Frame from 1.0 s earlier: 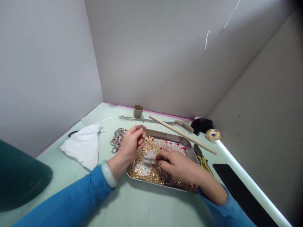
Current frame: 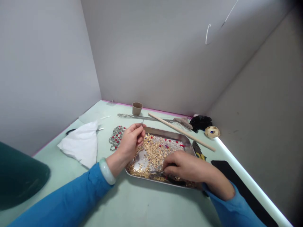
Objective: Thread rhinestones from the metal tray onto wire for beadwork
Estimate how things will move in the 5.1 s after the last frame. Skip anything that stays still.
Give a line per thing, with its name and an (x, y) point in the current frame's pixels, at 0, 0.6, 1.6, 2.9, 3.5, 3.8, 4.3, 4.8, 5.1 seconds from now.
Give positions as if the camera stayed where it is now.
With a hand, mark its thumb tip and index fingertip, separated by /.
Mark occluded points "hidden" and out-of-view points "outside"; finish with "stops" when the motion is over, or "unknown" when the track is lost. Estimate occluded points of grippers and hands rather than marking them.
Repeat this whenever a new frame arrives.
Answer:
small black-handled pliers: (162, 173) (151, 159) (157, 166) (157, 166) (157, 166) (157, 166) (162, 163) (165, 161) (159, 156)
short thin beading wire: (143, 122) (142, 123) (148, 125) (144, 123) stops
left hand: (145, 128)/(146, 127) (145, 127)/(146, 127) (150, 131)/(151, 130) (147, 128)/(148, 128) stops
right hand: (168, 170)/(165, 174) (154, 155)/(154, 159) (162, 149)/(157, 150) (144, 145)/(142, 146) (157, 140)/(156, 140) (151, 155)/(151, 139) (142, 162)/(142, 140) (166, 162)/(166, 157) (157, 157)/(158, 154)

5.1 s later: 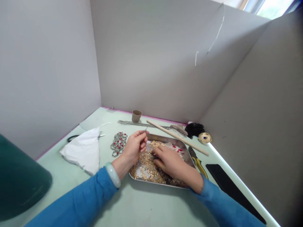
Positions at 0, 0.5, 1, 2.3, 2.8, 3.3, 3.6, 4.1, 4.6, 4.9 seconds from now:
small black-handled pliers: (160, 160) (159, 159) (161, 153) (155, 161) (160, 163) stops
right hand: (157, 162)/(158, 159) (169, 154)/(167, 154) (171, 150)/(169, 151) (159, 159)/(159, 163) (165, 169)/(162, 162) (168, 164)/(165, 159) (199, 224)/(193, 222) outside outside (165, 167)/(167, 169)

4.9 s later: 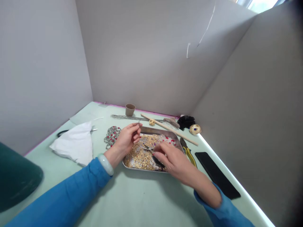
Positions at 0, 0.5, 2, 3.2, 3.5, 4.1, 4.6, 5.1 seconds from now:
small black-handled pliers: (154, 155) (157, 149) stops
small cream openwork ball: (152, 122) (152, 122) (152, 122) (148, 132) (149, 132) (148, 131) (150, 132) (151, 135)
left hand: (141, 126)/(142, 125) (141, 125)/(143, 126) (140, 124)/(142, 124) (147, 127)/(149, 129) (148, 128)/(150, 129) (152, 135)/(151, 128) (152, 135)/(150, 126) (151, 132)/(148, 139)
right hand: (157, 156)/(159, 157) (162, 153)/(160, 150) (158, 128)/(157, 128) (149, 137)/(145, 127) (149, 137)/(145, 127) (151, 136)/(146, 126) (152, 137)/(147, 125) (149, 139)/(146, 128)

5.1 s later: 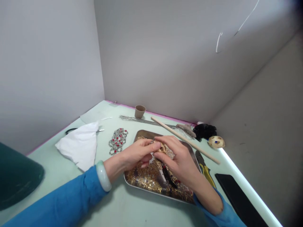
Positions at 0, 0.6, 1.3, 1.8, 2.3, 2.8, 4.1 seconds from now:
small cream openwork ball: (160, 148) (157, 146) (163, 139) (172, 137) (164, 145) (161, 145) (160, 145)
left hand: (160, 144)/(155, 151) (156, 139)/(156, 151) (160, 140)/(160, 146) (160, 153)/(156, 157) (159, 144)/(160, 140) (158, 140)/(156, 145) (157, 139)/(160, 140)
right hand: (157, 153)/(155, 139) (155, 155)/(154, 136) (165, 142)/(162, 130) (178, 131)/(166, 135) (168, 136)/(156, 146) (168, 135)/(155, 145) (166, 138)/(160, 149)

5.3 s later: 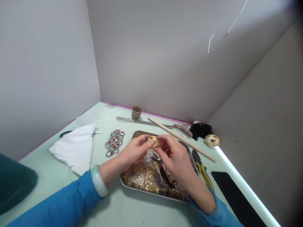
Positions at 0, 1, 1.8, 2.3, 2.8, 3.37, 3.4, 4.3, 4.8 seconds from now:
small cream openwork ball: (153, 141) (153, 141) (155, 141) (155, 141) (155, 143) (153, 143) (153, 143) (153, 154) (155, 154)
left hand: (155, 140)/(158, 139) (156, 149)/(158, 133) (154, 142)/(155, 134) (155, 147)/(155, 134) (156, 152)/(158, 133) (158, 148)/(161, 138) (158, 148)/(161, 138) (162, 161)/(163, 151) (162, 160)/(165, 153)
right hand: (159, 147)/(158, 140) (158, 145)/(159, 147) (160, 146)/(160, 147) (163, 143)/(160, 141) (158, 147)/(158, 140) (162, 145)/(158, 144) (162, 146)/(157, 145) (162, 154)/(161, 158) (163, 152)/(163, 155)

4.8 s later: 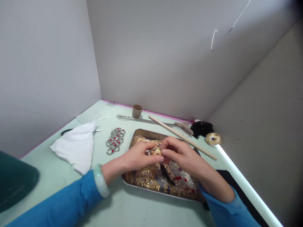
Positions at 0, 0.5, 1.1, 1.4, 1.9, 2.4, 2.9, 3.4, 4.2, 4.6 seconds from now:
small cream openwork ball: (156, 152) (158, 147) (156, 143) (156, 143) (155, 144) (159, 148) (160, 146) (159, 146) (156, 143) (155, 143)
left hand: (163, 159)/(166, 151) (158, 142)/(162, 145) (161, 148)/(162, 137) (160, 148)/(161, 137) (158, 145)/(161, 138) (158, 142)/(152, 150) (158, 141)/(150, 147) (158, 143)/(157, 145) (155, 142)/(159, 142) (157, 151)/(162, 135)
right hand: (164, 150)/(164, 153) (165, 146)/(164, 147) (164, 147)/(163, 145) (163, 148)/(160, 140) (160, 149)/(155, 139) (156, 156)/(152, 141) (157, 152)/(154, 136) (156, 152)/(155, 133) (162, 147)/(154, 136) (160, 152)/(154, 139)

